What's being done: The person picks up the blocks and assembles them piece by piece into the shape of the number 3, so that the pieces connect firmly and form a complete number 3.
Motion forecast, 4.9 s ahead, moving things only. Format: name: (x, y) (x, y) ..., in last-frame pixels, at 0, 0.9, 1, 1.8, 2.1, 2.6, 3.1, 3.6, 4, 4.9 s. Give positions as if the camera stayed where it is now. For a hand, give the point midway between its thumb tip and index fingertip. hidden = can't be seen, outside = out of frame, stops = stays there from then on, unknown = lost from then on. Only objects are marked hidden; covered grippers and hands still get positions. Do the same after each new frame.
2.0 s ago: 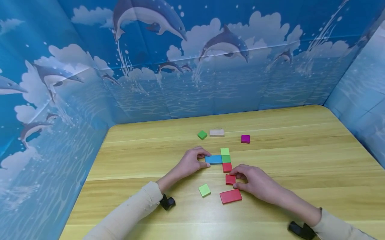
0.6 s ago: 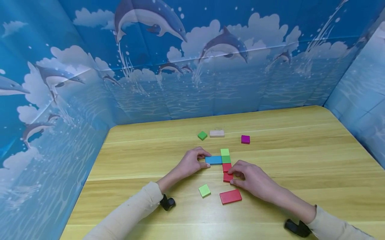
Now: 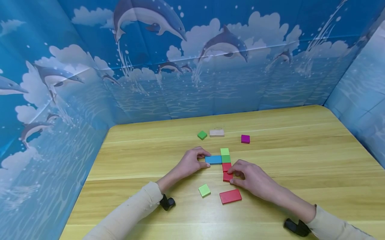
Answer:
right hand: (234, 178) (233, 163) stops

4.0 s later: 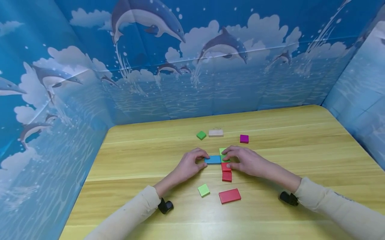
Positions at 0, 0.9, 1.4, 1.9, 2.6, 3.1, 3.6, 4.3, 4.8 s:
red rectangular block: (229, 196) (229, 196) (229, 196) (229, 196) (229, 196) (231, 197) (228, 195) (222, 192) (218, 189)
left hand: (215, 161) (217, 160) (223, 175) (227, 194) (230, 201) (231, 198) (228, 196) (222, 193) (219, 190)

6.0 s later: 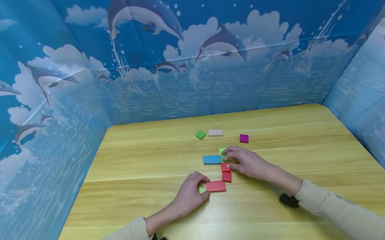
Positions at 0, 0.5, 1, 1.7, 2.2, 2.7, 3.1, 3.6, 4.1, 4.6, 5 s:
left hand: (216, 187) (217, 187) (214, 187) (207, 194) (204, 191) (205, 186) (206, 185) (207, 185) (208, 185) (208, 184) (207, 176)

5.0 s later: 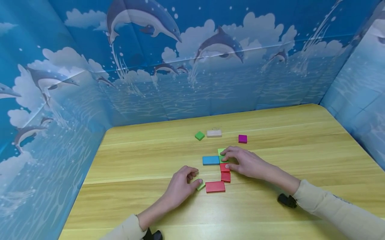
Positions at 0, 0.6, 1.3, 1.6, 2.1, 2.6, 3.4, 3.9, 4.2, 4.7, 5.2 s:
left hand: (206, 176) (205, 162) (213, 159) stops

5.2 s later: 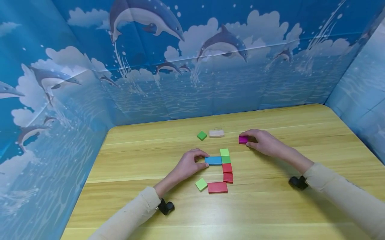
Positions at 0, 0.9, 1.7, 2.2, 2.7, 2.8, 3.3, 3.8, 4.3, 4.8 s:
purple square block: (243, 140) (234, 143) (225, 144) stops
right hand: (249, 140) (240, 142) (231, 144) (231, 144) (230, 143) (229, 143) (229, 143) (231, 142) (233, 152) (232, 159)

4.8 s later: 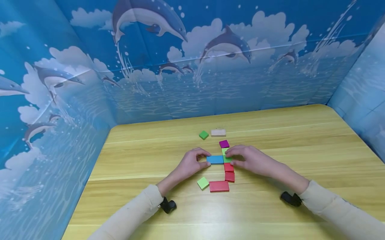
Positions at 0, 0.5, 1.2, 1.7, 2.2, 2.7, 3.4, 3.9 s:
left hand: (217, 160) (217, 160) (217, 160) (217, 159) (217, 159) (216, 151) (214, 131) (219, 131)

